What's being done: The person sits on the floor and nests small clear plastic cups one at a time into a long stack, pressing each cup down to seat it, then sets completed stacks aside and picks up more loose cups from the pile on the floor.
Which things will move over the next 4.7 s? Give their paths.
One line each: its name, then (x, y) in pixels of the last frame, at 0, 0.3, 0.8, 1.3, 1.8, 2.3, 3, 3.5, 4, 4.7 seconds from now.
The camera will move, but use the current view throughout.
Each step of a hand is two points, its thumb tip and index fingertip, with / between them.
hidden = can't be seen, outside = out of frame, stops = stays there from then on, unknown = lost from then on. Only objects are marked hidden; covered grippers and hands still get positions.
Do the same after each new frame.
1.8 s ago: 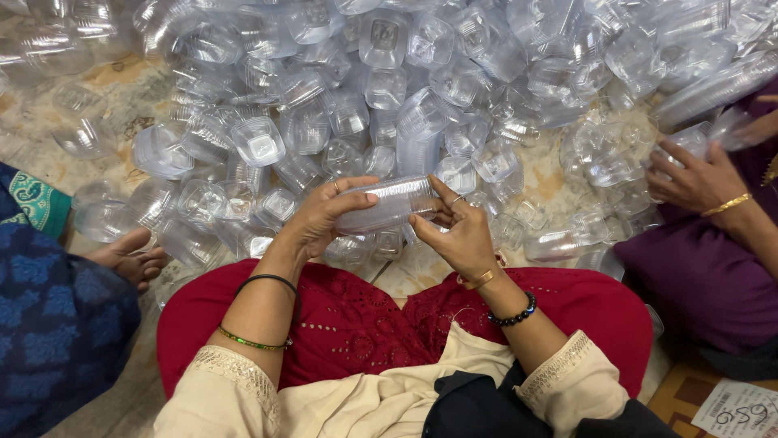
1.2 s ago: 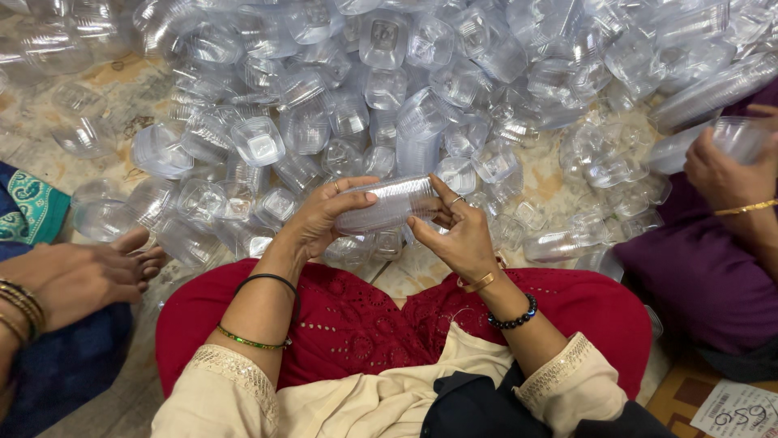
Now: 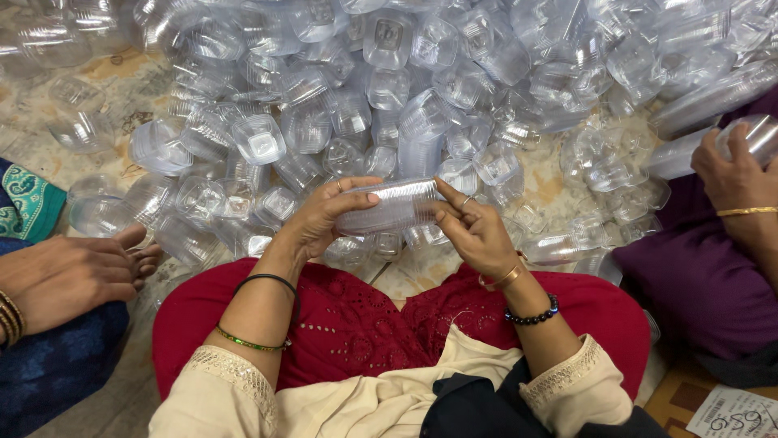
stack of clear plastic cups: (388, 206) (387, 201) (390, 194) (389, 187) (388, 181) (387, 177) (386, 172) (387, 167) stops
left hand: (372, 198)/(380, 183) (371, 194)/(379, 180) (373, 187)/(381, 173) (375, 178)/(382, 166) (375, 173)/(380, 162) (372, 171)/(378, 160) (371, 166)/(377, 153) (372, 159)/(378, 151) stops
right hand: (438, 214)/(436, 180) (433, 209)/(435, 176) (428, 204)/(437, 168) (423, 199)/(438, 160) (417, 195)/(435, 152) (411, 192)/(434, 148) (403, 187)/(432, 141) (401, 184)/(432, 134) (398, 184)/(433, 132) (393, 184)/(435, 126)

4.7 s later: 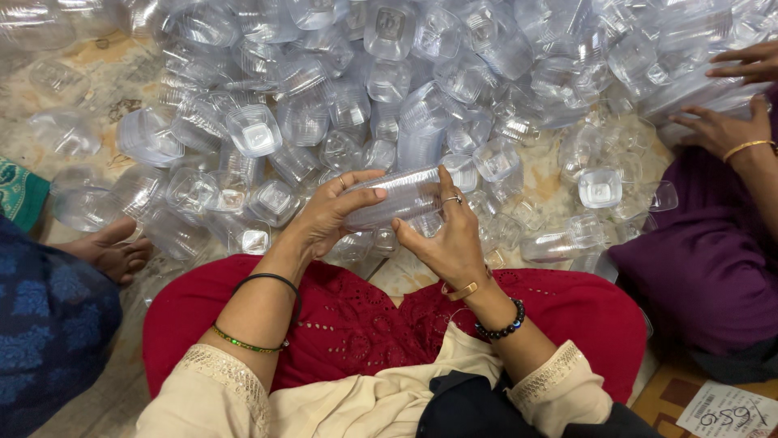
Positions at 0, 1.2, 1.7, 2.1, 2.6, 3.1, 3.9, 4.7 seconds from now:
stack of clear plastic cups: (391, 198) (398, 201) (358, 190) (342, 168) (414, 250) (426, 240) (418, 241) (456, 343)
clear plastic cup: hidden hidden hidden (426, 66) (487, 214) (497, 205) (467, 214) (479, 293)
left hand: (378, 194)/(382, 176) (387, 206)/(387, 183) (361, 139)/(347, 120) (345, 117)/(333, 102) (454, 252)/(446, 198) (463, 242)/(455, 195) (453, 241)/(449, 192) (480, 302)/(462, 268)
right hand: (397, 224)/(443, 162) (387, 241)/(429, 159) (420, 125)/(428, 96) (434, 79)/(434, 77) (510, 230)/(500, 222) (509, 221)/(501, 216) (477, 230)/(472, 225) (502, 298)/(476, 295)

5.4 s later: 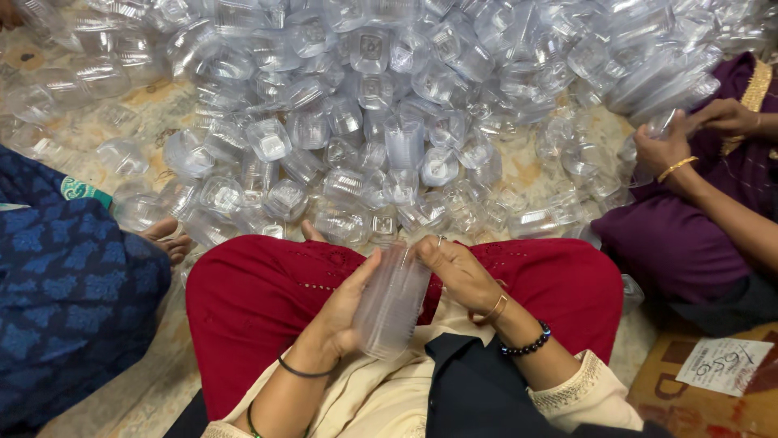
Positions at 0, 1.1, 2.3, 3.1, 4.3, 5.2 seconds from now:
stack of clear plastic cups: (391, 299) (447, 351) (398, 256) (410, 369) (430, 333) (490, 310)
clear plastic cup: (402, 186) (413, 200) (431, 227) (418, 295) hidden hidden
left hand: (379, 252)/(413, 261) (476, 366)/(450, 312) (419, 230)/(404, 203) (400, 314)/(422, 299) (420, 367)/(389, 311) (497, 339)/(473, 291)
right hand: (426, 248)/(409, 266) (414, 216)/(417, 195) (448, 218)/(435, 218) (443, 319)/(435, 319) (468, 337)/(465, 316) (514, 300)/(505, 273)

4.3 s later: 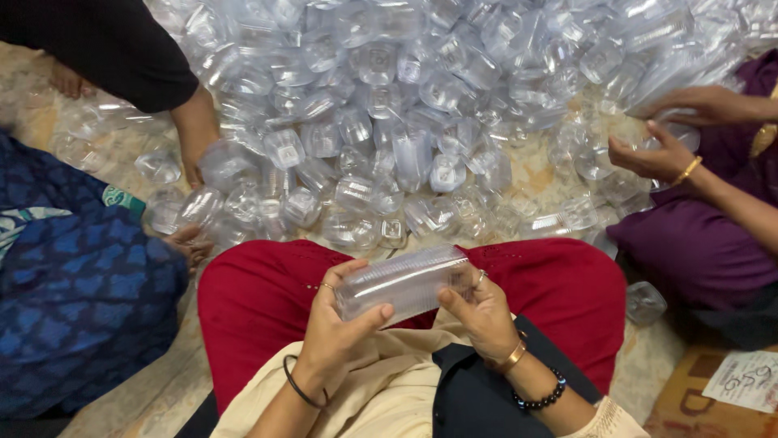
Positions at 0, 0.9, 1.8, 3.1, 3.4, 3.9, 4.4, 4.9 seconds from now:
stack of clear plastic cups: (404, 286) (468, 274) (410, 187) (491, 188) (496, 215) (497, 256) (491, 262) (484, 244)
stack of clear plastic cups: (411, 158) (411, 158) (411, 158) (482, 196) (475, 229) (469, 269) (464, 268) (455, 255)
left hand: (389, 310)/(366, 265) (471, 298)/(449, 253) (414, 185)/(384, 159) (481, 199)/(465, 174) (490, 223)/(481, 194) (489, 274)/(475, 233) (471, 278)/(444, 240) (476, 244)/(434, 211)
right hand: (441, 293)/(440, 276) (493, 267)/(488, 245) (432, 202)/(430, 187) (494, 183)/(539, 156) (538, 209)/(540, 198) (524, 268)/(524, 240) (518, 289)/(542, 225) (504, 275)/(537, 220)

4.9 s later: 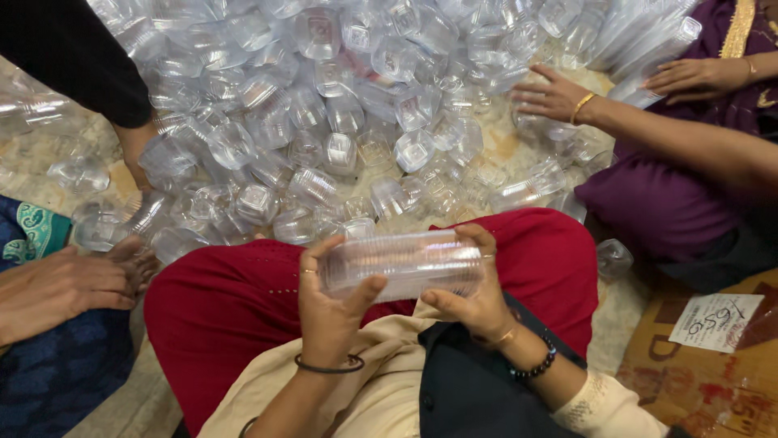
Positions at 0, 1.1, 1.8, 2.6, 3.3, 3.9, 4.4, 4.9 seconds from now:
stack of clear plastic cups: (401, 269) (381, 198) (378, 203) (352, 150) (351, 154) (394, 166) (399, 179) (398, 172)
stack of clear plastic cups: (399, 253) (376, 179) (373, 185) (351, 142) (350, 148) (389, 148) (394, 163) (392, 159)
left hand: (387, 276)/(340, 237) (366, 222)/(349, 176) (370, 220)/(345, 179) (351, 187)/(321, 134) (343, 186)/(293, 100) (137, 312)/(153, 274) (121, 312)/(141, 302) (95, 301)/(116, 303)
right hand: (428, 299)/(460, 231) (403, 222)/(419, 164) (400, 225)/(418, 171) (373, 175)/(384, 90) (372, 176)/(386, 116) (409, 183)/(433, 117) (415, 195)/(437, 132) (411, 194)/(431, 130)

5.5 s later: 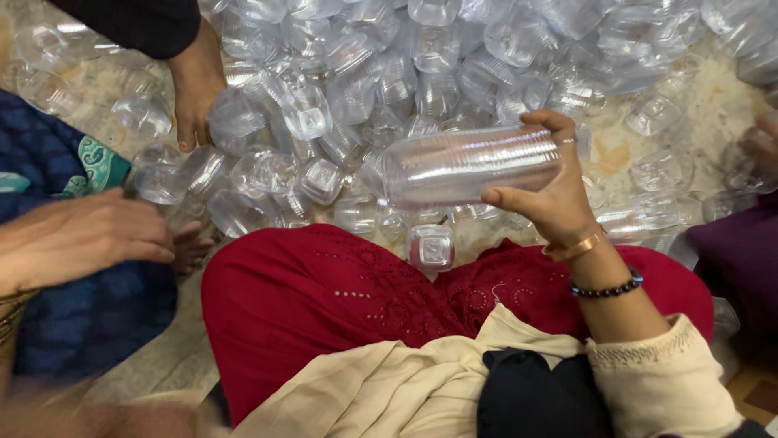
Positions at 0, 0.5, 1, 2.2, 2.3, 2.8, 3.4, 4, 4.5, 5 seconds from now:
stack of clear plastic cups: (472, 169) (447, 57) (477, 154) (447, 172) (447, 170) (446, 170) (442, 183) stops
stack of clear plastic cups: (472, 155) (446, 75) (476, 164) (446, 180) (446, 179) (448, 179) (442, 193) stops
left hand: (179, 243)/(200, 221) (439, 76)/(405, 33) (459, 204)/(434, 122) (432, 172)/(418, 145) (433, 171)/(417, 145) (428, 180)/(415, 146) (421, 177)/(415, 163) stops
right hand: (485, 197)/(526, 117) (463, 84)/(491, 4) (488, 204)/(552, 93) (482, 188)/(511, 137) (483, 185)/(512, 136) (500, 181)/(495, 163) (514, 186)/(504, 161) (506, 191)/(504, 162) (499, 193)/(504, 164) (491, 192)/(501, 159)

